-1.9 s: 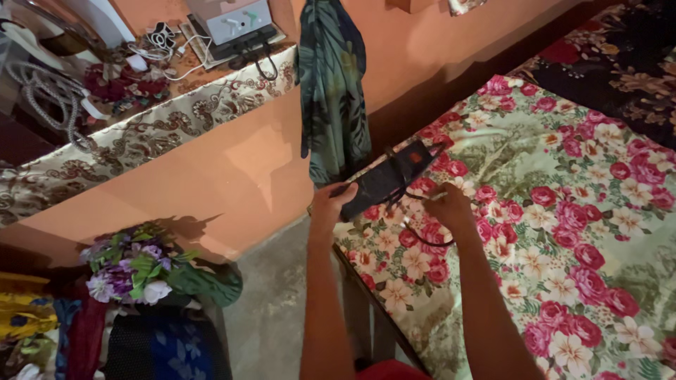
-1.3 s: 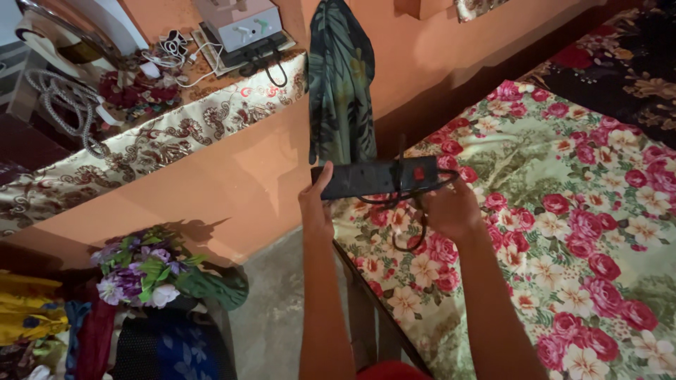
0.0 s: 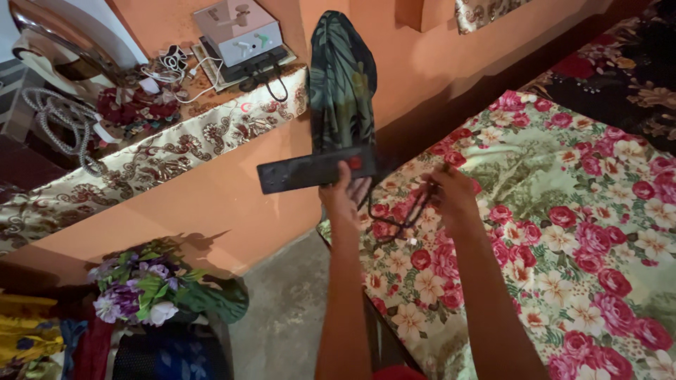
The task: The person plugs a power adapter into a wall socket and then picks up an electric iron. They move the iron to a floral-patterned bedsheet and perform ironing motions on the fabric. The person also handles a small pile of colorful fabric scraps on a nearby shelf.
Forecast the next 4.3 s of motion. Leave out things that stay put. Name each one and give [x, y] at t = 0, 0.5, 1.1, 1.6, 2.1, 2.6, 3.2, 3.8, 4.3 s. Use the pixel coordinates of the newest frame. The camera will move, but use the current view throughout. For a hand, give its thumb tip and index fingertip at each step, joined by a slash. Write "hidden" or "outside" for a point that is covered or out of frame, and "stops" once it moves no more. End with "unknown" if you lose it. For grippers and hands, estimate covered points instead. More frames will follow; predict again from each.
black power strip with cord and white plug: [317, 170] [365, 159] [422, 199] [433, 264] [421, 271] [419, 267] [401, 263] [327, 221] [197, 282]
left hand: [346, 164]/[339, 164] [388, 174]/[381, 166] [413, 229]/[412, 233] [417, 271]/[414, 272] [406, 284]/[404, 280] [391, 282]/[389, 273] [388, 269]/[383, 267] [282, 246]/[279, 240] [65, 365]/[46, 368]
right hand: [436, 172]/[435, 171] [429, 166]/[415, 167] [439, 209]/[435, 216] [447, 279]/[444, 275] [420, 291]/[421, 294] [412, 290]/[429, 289] [407, 281]/[407, 283] [343, 238]/[346, 231] [222, 293]/[224, 289]

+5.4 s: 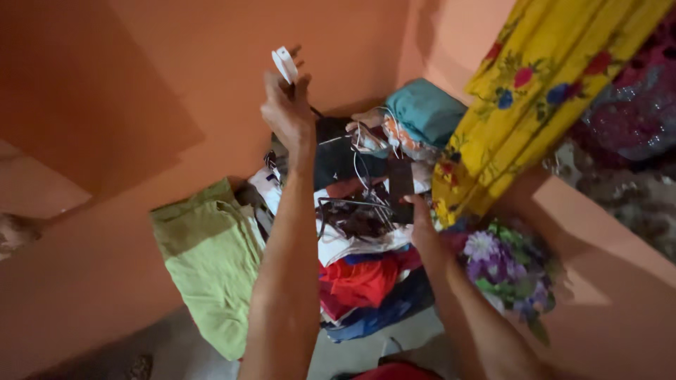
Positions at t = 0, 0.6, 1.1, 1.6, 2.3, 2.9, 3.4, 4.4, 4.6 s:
black power strip with cord and white plug: [400, 190] [376, 162] [350, 171] [355, 163] outside outside outside outside outside
left hand: [304, 74]/[290, 76] [315, 105]/[318, 102] [314, 60]/[317, 66] outside outside outside outside outside outside
right hand: [408, 195]/[404, 198] [367, 184]/[364, 183] [354, 130]/[355, 132] outside outside outside outside outside outside

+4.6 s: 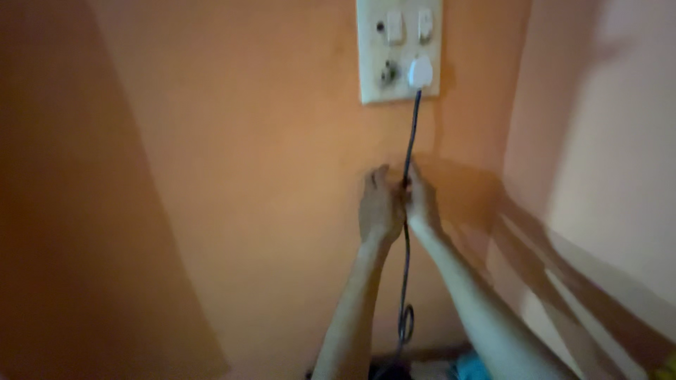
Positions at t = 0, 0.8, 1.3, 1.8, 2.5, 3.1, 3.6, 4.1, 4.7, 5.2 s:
black power strip with cord and white plug: [412, 142] outside outside outside hidden hidden hidden hidden hidden hidden
left hand: [400, 188]/[383, 171] [427, 323]/[419, 333] [471, 379]/outside outside unknown
right hand: [414, 167]/[403, 175] [413, 362]/[420, 356] outside outside unknown

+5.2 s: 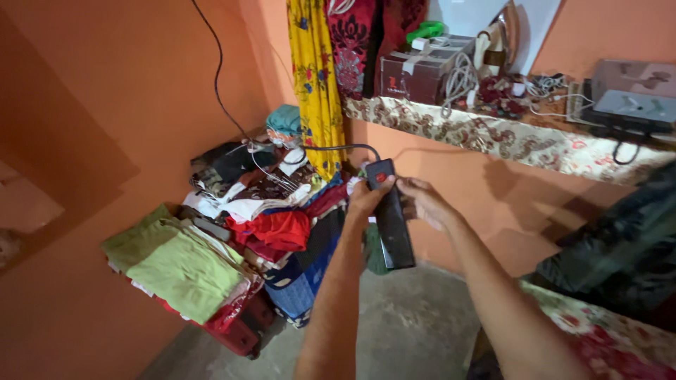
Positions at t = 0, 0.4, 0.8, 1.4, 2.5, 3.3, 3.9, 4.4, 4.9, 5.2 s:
black power strip with cord and white plug: [390, 215] [359, 162] [372, 128] [308, 99] [274, 160] [260, 121] stops
left hand: [394, 178]/[389, 179] [358, 138]/[353, 140] [372, 110]/[360, 114] [276, 68]/[272, 79] [282, 172]/[264, 164] [279, 117]/[278, 116] [357, 47]/[359, 44] [431, 27]/[434, 19] [462, 26]/[462, 14] [478, 20]/[474, 16]
right hand: [400, 182]/[393, 183] [358, 151]/[354, 150] [369, 120]/[369, 122] [310, 104]/[306, 107] [284, 173]/[283, 169] [296, 121]/[293, 122] [366, 49]/[365, 48] [439, 35]/[441, 30] [473, 33]/[480, 26] [479, 34]/[482, 31]

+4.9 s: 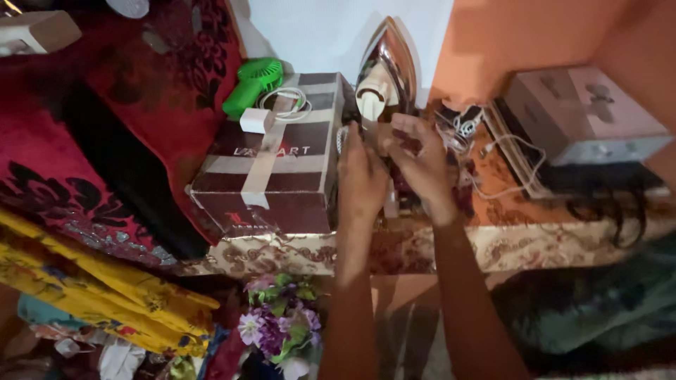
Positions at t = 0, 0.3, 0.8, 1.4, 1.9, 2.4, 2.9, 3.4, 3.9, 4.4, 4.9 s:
electric iron with braided cord: [381, 84] [381, 84] [385, 93] [408, 21] [443, 18] [487, 171] [563, 361] outside outside outside outside
left hand: [367, 147]/[353, 117] [387, 112]/[374, 101] [419, 82]/[386, 83] [464, 18]/[421, 15] [510, 98]/[433, 70] outside outside outside outside outside outside
right hand: [389, 142]/[396, 120] [390, 118]/[391, 104] [392, 129]/[384, 131] [414, 66]/[407, 76] [419, 142]/[422, 120] [444, 358]/[449, 330] outside outside outside outside outside

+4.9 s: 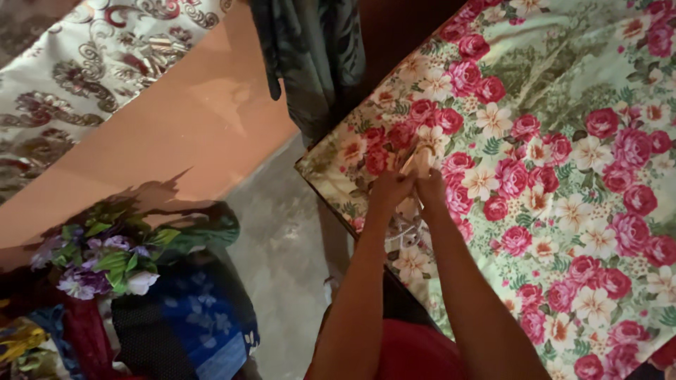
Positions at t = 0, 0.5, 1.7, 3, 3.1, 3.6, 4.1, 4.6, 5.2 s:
electric iron with braided cord: [416, 171] [415, 181] [426, 225] [454, 189] [458, 187] [455, 173] [470, 210] [477, 306] outside
left hand: [416, 171]/[410, 190] [394, 182]/[392, 200] [386, 243]/[374, 240] [403, 228]/[394, 218] [413, 232]/[403, 221] [437, 262]/[424, 248] [391, 267]/[387, 258] [352, 336]/[331, 319] outside
right hand: [417, 179]/[424, 171] [414, 206]/[394, 226] [437, 214]/[431, 218] [433, 253]/[418, 246] [429, 253]/[417, 244] [424, 253]/[425, 235] [411, 246]/[432, 227] [329, 333]/[345, 318] outside

